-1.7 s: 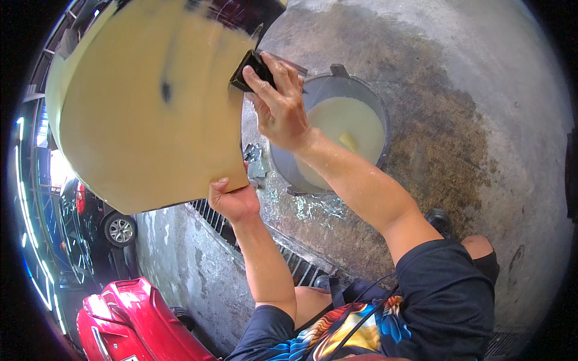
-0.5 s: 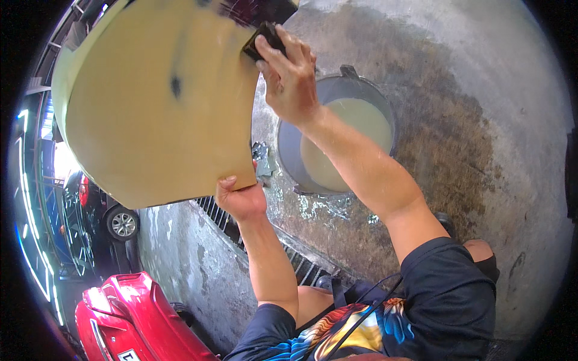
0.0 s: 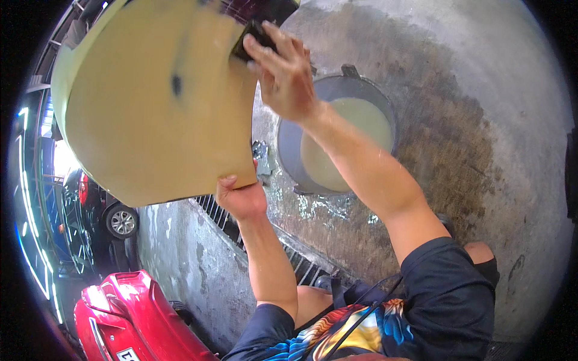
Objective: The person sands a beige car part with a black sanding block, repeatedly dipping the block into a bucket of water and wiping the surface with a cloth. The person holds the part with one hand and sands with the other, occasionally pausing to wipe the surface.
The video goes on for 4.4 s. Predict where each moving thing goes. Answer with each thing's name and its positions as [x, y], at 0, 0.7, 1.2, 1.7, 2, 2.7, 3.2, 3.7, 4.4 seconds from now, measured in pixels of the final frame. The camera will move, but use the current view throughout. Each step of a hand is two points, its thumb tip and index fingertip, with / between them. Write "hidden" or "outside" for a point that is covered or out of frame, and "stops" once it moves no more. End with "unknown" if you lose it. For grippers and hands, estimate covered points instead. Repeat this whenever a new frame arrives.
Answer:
black sanding block: [254, 42] [249, 44] [246, 44] [243, 38] [240, 39] [244, 83] [240, 32] [236, 50] [248, 56]
right hand: [252, 70]/[244, 48] [247, 69]/[236, 45] [245, 72]/[235, 50] [244, 68]/[233, 46] [240, 59]/[230, 38] [247, 97]/[232, 75] [242, 67]/[233, 44] [237, 67]/[226, 45] [245, 69]/[235, 48]

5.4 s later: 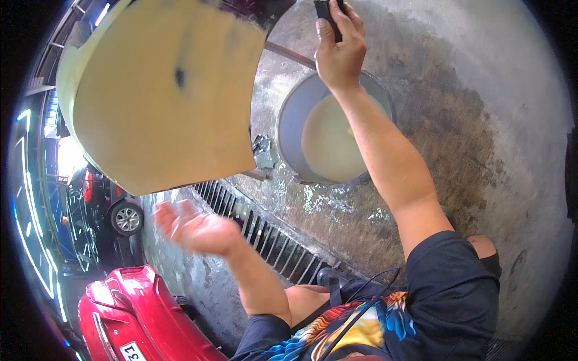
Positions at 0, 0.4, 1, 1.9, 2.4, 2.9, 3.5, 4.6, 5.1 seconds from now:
black sanding block: [328, 14] [323, 48] [298, 42] [257, 36] [251, 67] [262, 48] [246, 96] [233, 103] [231, 105]
right hand: [314, 22]/[324, 3] [309, 42]/[317, 24] [301, 39]/[309, 19] [251, 67]/[243, 46] [255, 78]/[246, 56] [258, 77]/[252, 56] [253, 107]/[234, 94] [245, 126]/[222, 123] [244, 142]/[223, 138]

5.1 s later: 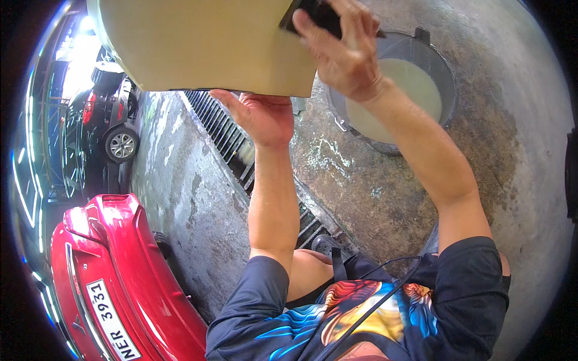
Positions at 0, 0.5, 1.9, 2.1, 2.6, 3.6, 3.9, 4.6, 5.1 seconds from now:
black sanding block: [308, 18] [290, 77] [322, 13] [310, 57] [324, 16] [310, 84] [319, 84] [317, 85] [308, 70]
left hand: [202, 96]/[255, 66] [206, 95]/[257, 65] [201, 101]/[247, 66] [199, 97]/[246, 67] [199, 95]/[247, 63] [199, 94]/[247, 65] [198, 97]/[244, 62] stops
right hand: [305, 63]/[286, 48] [298, 80]/[276, 69] [315, 55]/[295, 43] [316, 67]/[293, 60] [327, 55]/[307, 45] [322, 88]/[300, 91] [325, 82]/[302, 83] [325, 85]/[303, 86] [328, 86]/[305, 82]

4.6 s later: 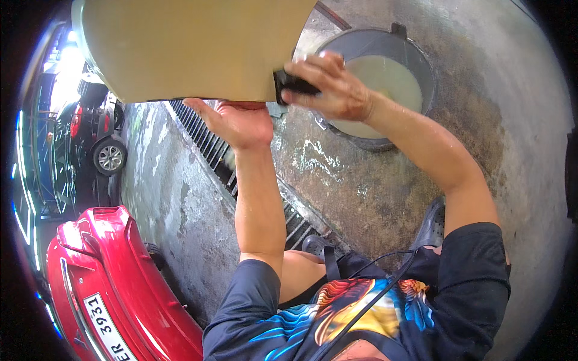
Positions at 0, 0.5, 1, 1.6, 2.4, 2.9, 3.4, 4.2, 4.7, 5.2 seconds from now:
black sanding block: [294, 86] [285, 71] [284, 87] [295, 71] [293, 68] outside outside outside outside outside
right hand: [302, 85]/[280, 87] [306, 86]/[282, 83] [301, 90]/[277, 94] [308, 85]/[284, 87] [300, 70]/[279, 66] [311, 31]/[302, 12] [316, 9]/outside [314, 23]/[307, 4] outside outside

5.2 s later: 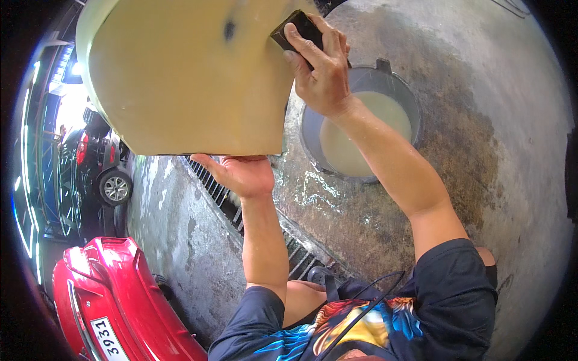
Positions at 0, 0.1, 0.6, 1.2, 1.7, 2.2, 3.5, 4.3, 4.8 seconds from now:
black sanding block: [296, 33] [304, 15] [310, 25] [314, 14] [291, 38] [284, 49] [261, 131] [277, 125] [279, 119]
left hand: [190, 157]/[226, 127] [190, 156]/[225, 126] [212, 148]/[242, 121] [215, 144]/[250, 116] [194, 153]/[227, 124] [193, 154]/[228, 123] [194, 153]/[226, 114] [191, 154]/[223, 120] [191, 152]/[225, 123]
right hand: [297, 43]/[292, 22] [299, 40]/[295, 17] [300, 36]/[297, 15] [300, 39]/[297, 16] [295, 47]/[286, 26] [281, 79]/[270, 59] [270, 144]/[247, 141] [288, 136]/[270, 135] [288, 127]/[268, 125]

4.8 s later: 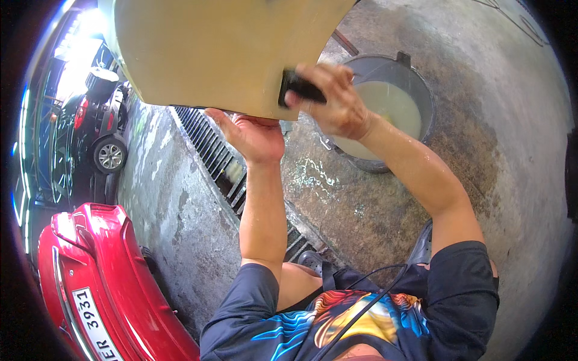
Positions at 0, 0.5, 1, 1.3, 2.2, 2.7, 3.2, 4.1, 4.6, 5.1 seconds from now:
black sanding block: [300, 89] [297, 103] [281, 98] [292, 105] [342, 27] [334, 31] [311, 85] [326, 54] [353, 7] [348, 13]
left hand: [202, 112]/[243, 87] [199, 112]/[242, 83] [200, 111]/[245, 79] [200, 112]/[239, 78] [242, 98]/[262, 69] [242, 95]/[263, 68] [239, 96]/[259, 70] stops
right hand: [307, 99]/[288, 93] [302, 107]/[280, 105] [302, 120]/[280, 118] [307, 120]/[283, 118] [329, 58]/[321, 44] [321, 67]/[312, 53] [321, 81]/[307, 70] [326, 62]/[317, 46] [339, 38]/[333, 21] [338, 37]/[333, 17]

